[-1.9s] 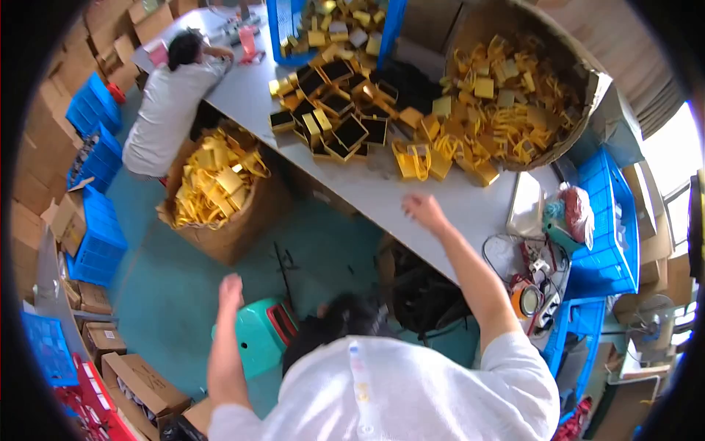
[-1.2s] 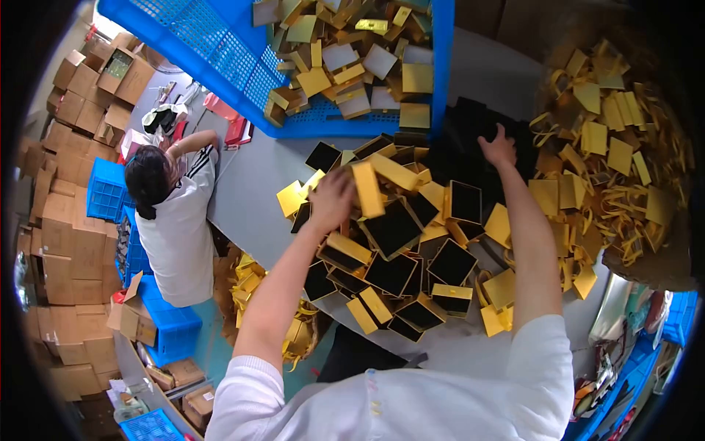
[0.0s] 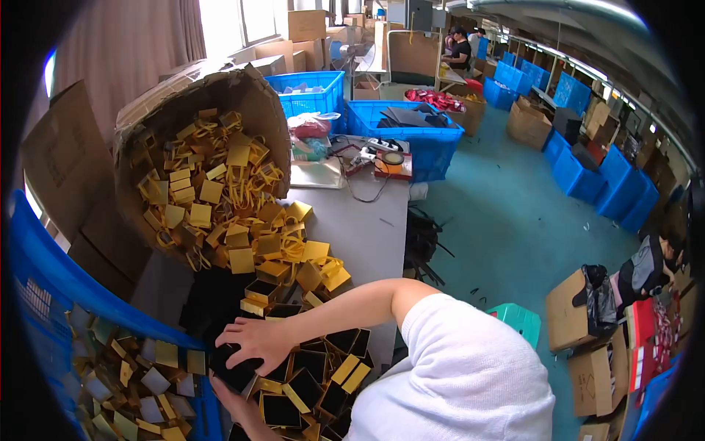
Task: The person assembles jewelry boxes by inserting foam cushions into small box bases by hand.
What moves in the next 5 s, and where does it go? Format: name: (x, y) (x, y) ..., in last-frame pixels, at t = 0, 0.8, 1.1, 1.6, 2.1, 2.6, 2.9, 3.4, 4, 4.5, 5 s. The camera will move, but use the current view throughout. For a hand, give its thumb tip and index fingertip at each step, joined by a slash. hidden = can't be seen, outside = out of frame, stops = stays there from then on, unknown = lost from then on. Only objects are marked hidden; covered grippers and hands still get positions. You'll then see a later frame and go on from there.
gold box base: (237, 375) (248, 382) (229, 379) (216, 388) (202, 391) (202, 391) hidden hidden hidden hidden hidden
black foam cushion: (233, 364) (250, 379) (230, 378) (214, 390) (199, 392) (199, 392) hidden hidden hidden hidden hidden
gold box base: hidden hidden hidden (177, 386) (177, 386) (196, 402) (227, 395) (223, 376) (223, 376) (259, 354) (259, 354)
black foam cushion: hidden hidden hidden hidden (295, 354) (334, 349) (244, 393) (227, 377) (224, 379) (259, 354) (259, 354)
left hand: (218, 378)/(213, 368) (222, 379)/(220, 374) (213, 382)/(212, 372) (206, 387)/(200, 383) (185, 386)/(186, 387) (206, 413)/(197, 410) (212, 392)/(198, 386) (207, 371)/(200, 363) (219, 372)/(194, 371) (186, 379)/(179, 384) (193, 374)/(188, 376)
right hand: (265, 371)/(237, 366) (256, 368)/(243, 366) (221, 363)/(223, 359) (207, 369)/(207, 363) (249, 385)/(235, 379) (287, 372)/(277, 367) (224, 402)/(198, 385) (231, 372)/(217, 367) (225, 372)/(205, 350) (205, 339)/(188, 318) (195, 339)/(183, 312)

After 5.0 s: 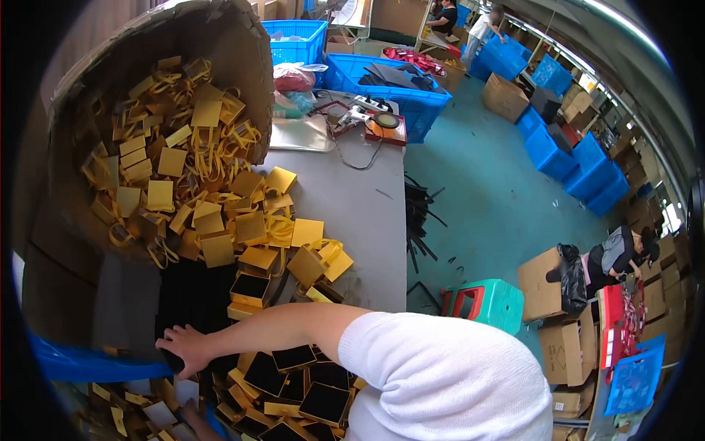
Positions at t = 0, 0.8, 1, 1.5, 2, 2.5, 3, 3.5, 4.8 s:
gold box base: (185, 391) (225, 404) (238, 408) (269, 434) (269, 434) hidden hidden hidden hidden
black foam cushion: (176, 355) (222, 409) (237, 411) (265, 437) (265, 437) hidden hidden hidden hidden
gold box base: hidden hidden hidden (172, 435) outside outside outside (280, 440) hidden
black foam cushion: hidden hidden hidden (188, 315) (194, 328) outside outside (281, 439) hidden
left hand: (187, 399)/(181, 399) (214, 421)/(204, 411) (214, 424)/(208, 416) (174, 435)/(162, 439) outside outside outside outside/(246, 439) outside/(204, 432)
right hand: (189, 378)/(165, 345) (215, 405)/(196, 400) (215, 400)/(202, 393) (191, 326)/(185, 301) (201, 337)/(193, 318) outside outside (266, 422)/(254, 418) (201, 399)/(193, 363)

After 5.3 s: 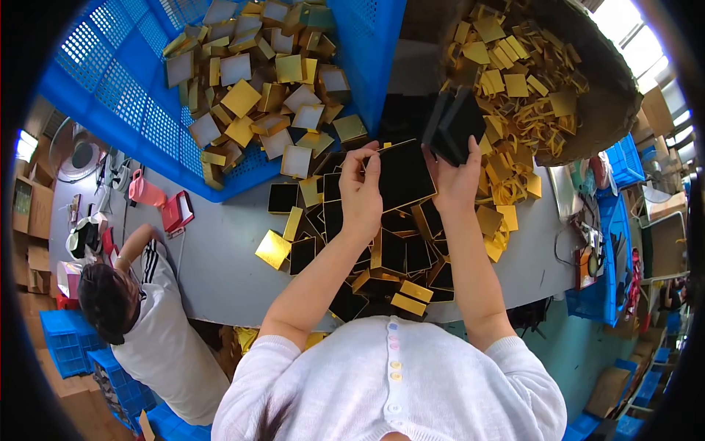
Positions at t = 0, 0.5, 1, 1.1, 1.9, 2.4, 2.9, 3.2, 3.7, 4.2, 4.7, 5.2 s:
gold box base: (401, 175) (397, 192) (387, 195) (387, 195) hidden hidden hidden hidden hidden hidden hidden hidden
black foam cushion: (401, 175) (409, 196) (387, 195) (387, 195) hidden hidden hidden hidden hidden hidden hidden hidden
gold box base: (295, 161) (295, 161) (295, 161) (297, 158) (357, 175) (383, 186) (342, 261) stops
black foam cushion: (447, 128) (455, 163) (432, 184) (431, 183) (373, 182) (385, 187) (342, 261) stops
gold box base: (275, 143) (275, 143) (275, 143) (275, 143) (275, 143) (275, 143) (282, 141) (287, 173) (332, 182) (356, 190) (387, 205) (387, 205)
black foam cushion: (460, 125) (464, 160) (435, 182) (433, 182) (379, 175) (428, 150) (416, 175) (397, 181) (369, 181) (358, 193) (387, 205) (387, 205)
gold box base: (314, 143) (314, 143) (314, 143) (314, 143) (314, 143) (314, 143) (314, 143) (314, 143) (314, 143) (314, 143) (320, 140) (293, 153)
left hand: (379, 157)/(380, 143) (358, 186)/(339, 146) (339, 155)/(331, 143) (300, 154)/(290, 149) (367, 162)/(368, 143) (374, 167)/(371, 149) (291, 158)/(288, 152) (292, 192)/(289, 189) (340, 200)/(325, 145) (354, 197)/(334, 147) (317, 151)/(306, 132) (302, 169)/(292, 133)
right hand: (472, 134)/(452, 122) (482, 161)/(471, 153) (428, 183)/(450, 171) (423, 185)/(449, 172) (379, 203)/(364, 153) (435, 156)/(409, 122) (414, 176)/(408, 145) (397, 187)/(387, 155) (371, 200)/(359, 153) (366, 192)/(344, 161) (382, 119)/(407, 104) (413, 134)/(425, 111)

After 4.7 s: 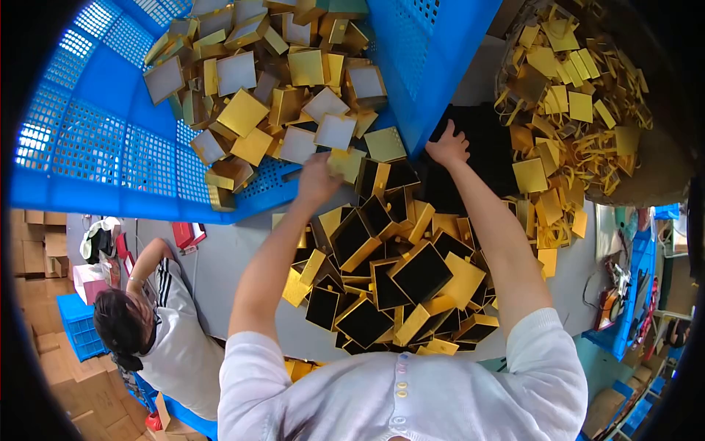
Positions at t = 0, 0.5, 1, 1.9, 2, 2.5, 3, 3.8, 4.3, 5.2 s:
gold box base: (346, 165) (312, 180) (333, 230) (397, 245) (387, 242) (335, 253) (342, 236) (338, 223) hidden hidden
black foam cushion: hidden (470, 156) (480, 176) (394, 260) (385, 255) (334, 255) (318, 237) hidden hidden hidden
gold box base: hidden hidden (330, 150) (330, 150) (330, 150) (330, 150) (330, 150) (338, 138) (351, 227) (406, 341)
black foam cushion: hidden hidden hidden hidden hidden hidden hidden (460, 173) (454, 231) (416, 354)
black foam cushion: hidden hidden hidden hidden hidden hidden hidden (476, 181) (482, 240) (461, 347)
black foam cushion: hidden hidden hidden hidden hidden hidden hidden hidden (487, 238) (468, 346)
left hand: (342, 178)/(328, 152) (324, 199)/(311, 154) (342, 269)/(300, 200) (387, 270)/(358, 226) (383, 266)/(351, 222) (328, 259)/(316, 217) (334, 254)/(319, 210) (349, 155)/(331, 123) (352, 256)/(339, 193) (424, 341)/(428, 316)
right hand: (424, 139)/(456, 119) (462, 165)/(479, 133) (482, 173)/(488, 159) (422, 232)/(424, 201) (421, 227)/(417, 205) (458, 172)/(479, 145) (473, 176)/(479, 144) (481, 200)/(486, 165) (485, 264)/(485, 228) (475, 359)/(445, 356)

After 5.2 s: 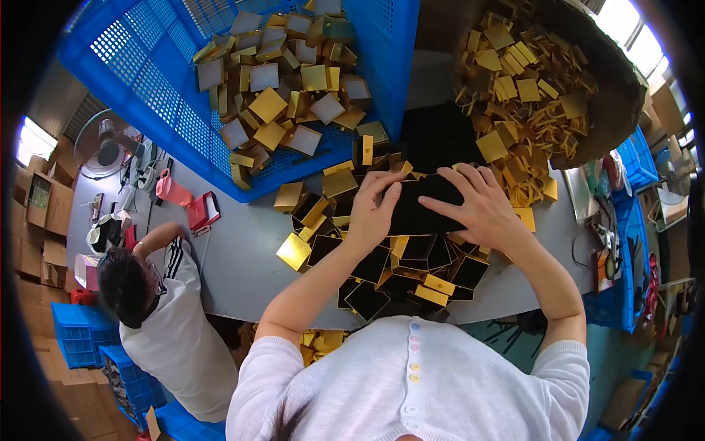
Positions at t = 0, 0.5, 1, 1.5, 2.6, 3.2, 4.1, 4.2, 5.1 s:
gold box base: (397, 202) (374, 207) (352, 200) (328, 195) hidden hidden hidden hidden hidden
black foam cushion: (405, 206) (374, 207) (352, 200) (328, 193) hidden hidden hidden hidden hidden
gold box base: (304, 140) (304, 140) (304, 140) (307, 140) (374, 169) (347, 167) hidden hidden hidden
black foam cushion: (441, 204) (447, 176) (385, 180) (408, 185) (371, 166) hidden hidden hidden hidden
gold box base: hidden hidden hidden hidden hidden (272, 104) (377, 194) (392, 197) (375, 206)
black foam cushion: (445, 202) (452, 174) (381, 189) (429, 208) (410, 158) (425, 174) (389, 186) (393, 187) (376, 208)
left hand: (410, 201)/(408, 176) (390, 210)/(374, 171) (369, 204)/(336, 160) (300, 143)/(290, 142) (383, 168)/(357, 140) (281, 108)/(268, 84) (352, 226)/(334, 194) (339, 205)/(339, 189) (356, 188)/(351, 174)
right hand: (460, 231)/(427, 200) (456, 196)/(435, 157) (383, 194)/(385, 156) (407, 193)/(412, 166) (412, 135)/(398, 108) (415, 140)/(407, 136) (364, 239)/(349, 213) (359, 231)/(347, 208) (370, 168)/(361, 156)

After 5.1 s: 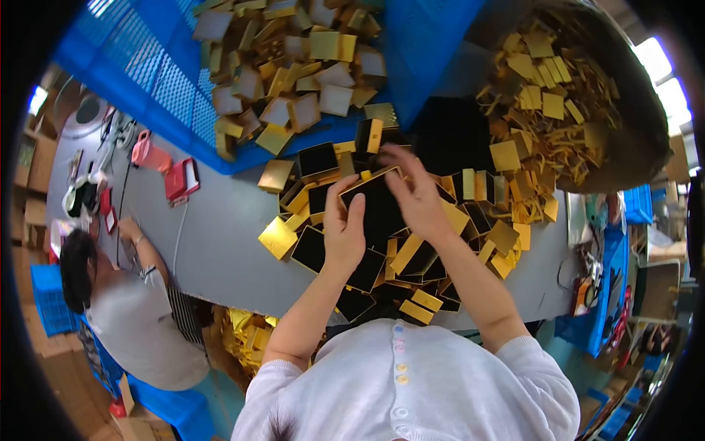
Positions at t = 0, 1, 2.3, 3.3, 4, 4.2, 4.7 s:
gold box base: (374, 203) (398, 250) stops
black foam cushion: (374, 205) (398, 252) stops
gold box base: hidden (306, 110) (433, 163) (374, 196) (341, 190) (352, 190) (348, 208)
black foam cushion: hidden (449, 128) (443, 165) (398, 201) (364, 192) (368, 193) (374, 210)
left hand: (364, 197)/(359, 177) (306, 115)/(297, 102) (427, 144)/(424, 128) (392, 206)/(363, 166) (357, 196)/(326, 162) (360, 195)/(331, 159) (361, 192)/(340, 177)
right hand: (388, 179)/(378, 161) (438, 126)/(454, 107) (439, 187)/(439, 148) (420, 194)/(432, 175) (383, 192)/(396, 175) (384, 196)/(396, 176) (396, 201)/(407, 182)

